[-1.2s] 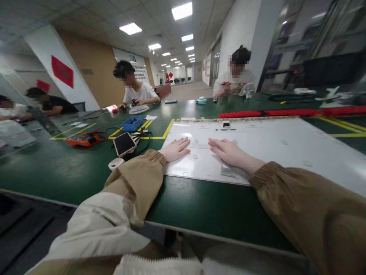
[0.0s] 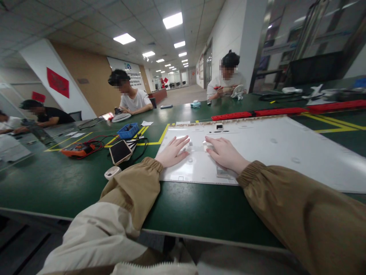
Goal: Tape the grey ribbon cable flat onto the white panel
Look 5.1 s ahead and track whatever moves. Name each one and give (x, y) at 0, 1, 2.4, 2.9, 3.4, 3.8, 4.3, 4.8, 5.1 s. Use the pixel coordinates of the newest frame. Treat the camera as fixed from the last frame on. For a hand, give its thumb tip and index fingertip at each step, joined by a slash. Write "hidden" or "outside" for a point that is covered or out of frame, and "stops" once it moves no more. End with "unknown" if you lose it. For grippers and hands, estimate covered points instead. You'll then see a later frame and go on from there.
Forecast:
grey ribbon cable: (200, 149) (209, 150) hidden hidden (207, 145) (226, 162) (237, 159) (236, 156) (216, 166)
left hand: (188, 154)/(191, 140) (207, 151)/(207, 150) unknown
right hand: (207, 149)/(205, 138) (211, 151)/(213, 151) unknown

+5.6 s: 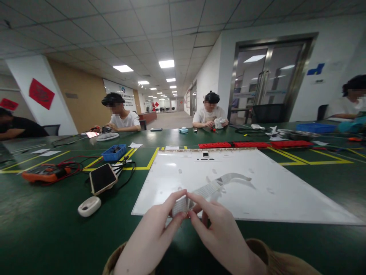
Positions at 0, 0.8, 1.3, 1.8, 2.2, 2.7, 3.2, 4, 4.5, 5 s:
grey ribbon cable: (210, 189) (205, 181) (203, 183) (196, 185) (197, 185) (201, 182) (196, 172) (208, 181) (233, 175) (233, 190)
left hand: (185, 212)/(188, 191) (217, 236)/(215, 198) (222, 238)/(215, 197) (222, 242)/(212, 191) (224, 240)/(215, 193) (227, 244)/(216, 191) (204, 215)/(200, 177) (209, 218)/(197, 177) (212, 222)/(210, 181) (211, 219)/(223, 194)
right hand: (193, 211)/(184, 193) (219, 217)/(208, 191) (217, 213)/(211, 189) (220, 207)/(212, 191) (223, 208)/(214, 198) (224, 208)/(222, 197) (214, 221)/(213, 198) (206, 228)/(203, 233) (197, 240)/(191, 243) (204, 225)/(201, 236)

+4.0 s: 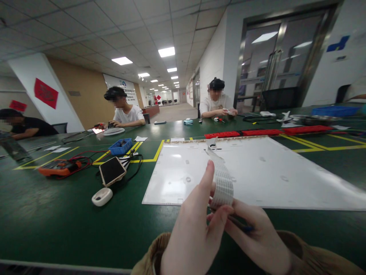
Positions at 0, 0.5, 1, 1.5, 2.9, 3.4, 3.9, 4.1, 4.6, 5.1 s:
grey ribbon cable: (220, 170) (248, 162) (248, 177) (286, 200) (237, 186) (218, 162) (230, 160) (236, 155) stops
left hand: (223, 206)/(209, 165) (226, 210)/(223, 169) (225, 208)/(238, 182) (252, 224)/(259, 205) (153, 183)/(156, 184) (149, 178)/(151, 177) (176, 162)/(181, 162) (191, 147)/(195, 148) (196, 154)/(197, 160) (204, 158)/(204, 167)
right hand: (219, 216)/(216, 221) (211, 228)/(204, 230) (218, 214)/(214, 223) (245, 212)/(227, 217) (250, 182)/(243, 186) (232, 156)/(223, 160) (240, 159)/(228, 160) (243, 156)/(233, 157) (244, 154)/(243, 159) (246, 162)/(249, 167)

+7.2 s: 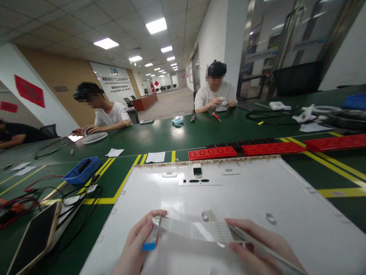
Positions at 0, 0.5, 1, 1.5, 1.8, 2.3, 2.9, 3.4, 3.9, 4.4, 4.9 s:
grey ribbon cable: (216, 231) (217, 250) (214, 250) (209, 247) (207, 249) (208, 245) (211, 247) (210, 246) (206, 244) (208, 246) (212, 246)
left hand: (155, 216)/(164, 213) (149, 221)/(162, 220) (149, 219)/(161, 218) (148, 219)/(160, 217) (152, 222)/(155, 234) (151, 224)/(155, 219) (157, 237)/(166, 245) (157, 240)/(167, 244) (152, 252)/(172, 239) (152, 246)/(172, 229) (157, 242)/(171, 222)

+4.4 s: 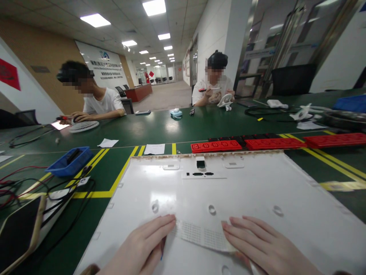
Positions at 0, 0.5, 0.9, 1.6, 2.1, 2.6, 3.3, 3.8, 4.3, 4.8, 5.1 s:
left hand: (157, 242)/(179, 225) (162, 238)/(177, 217) (162, 237)/(178, 218) (163, 237)/(178, 217) (163, 237)/(178, 217) (168, 254)/(181, 225) (166, 246)/(185, 230) (167, 245)/(184, 230) (165, 244)/(182, 223) (166, 245)/(180, 219) (168, 248)/(183, 223)
right hand: (243, 253)/(222, 235) (242, 256)/(223, 238) (239, 257)/(221, 234) (239, 252)/(220, 227) (239, 255)/(222, 232) (239, 250)/(223, 238) (240, 257)/(219, 233) (241, 264)/(219, 235) (241, 256)/(220, 239) (247, 246)/(222, 235) (241, 249)/(222, 232)

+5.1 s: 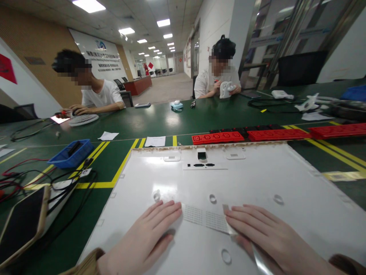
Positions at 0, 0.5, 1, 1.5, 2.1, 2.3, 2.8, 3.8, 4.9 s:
right hand: (241, 235)/(223, 219) (237, 232)/(222, 207) (237, 239)/(221, 208) (237, 238)/(220, 206) (237, 238)/(219, 209) (238, 238)/(219, 210) (239, 238)/(221, 215) (244, 244)/(234, 248) (238, 239)/(222, 209)

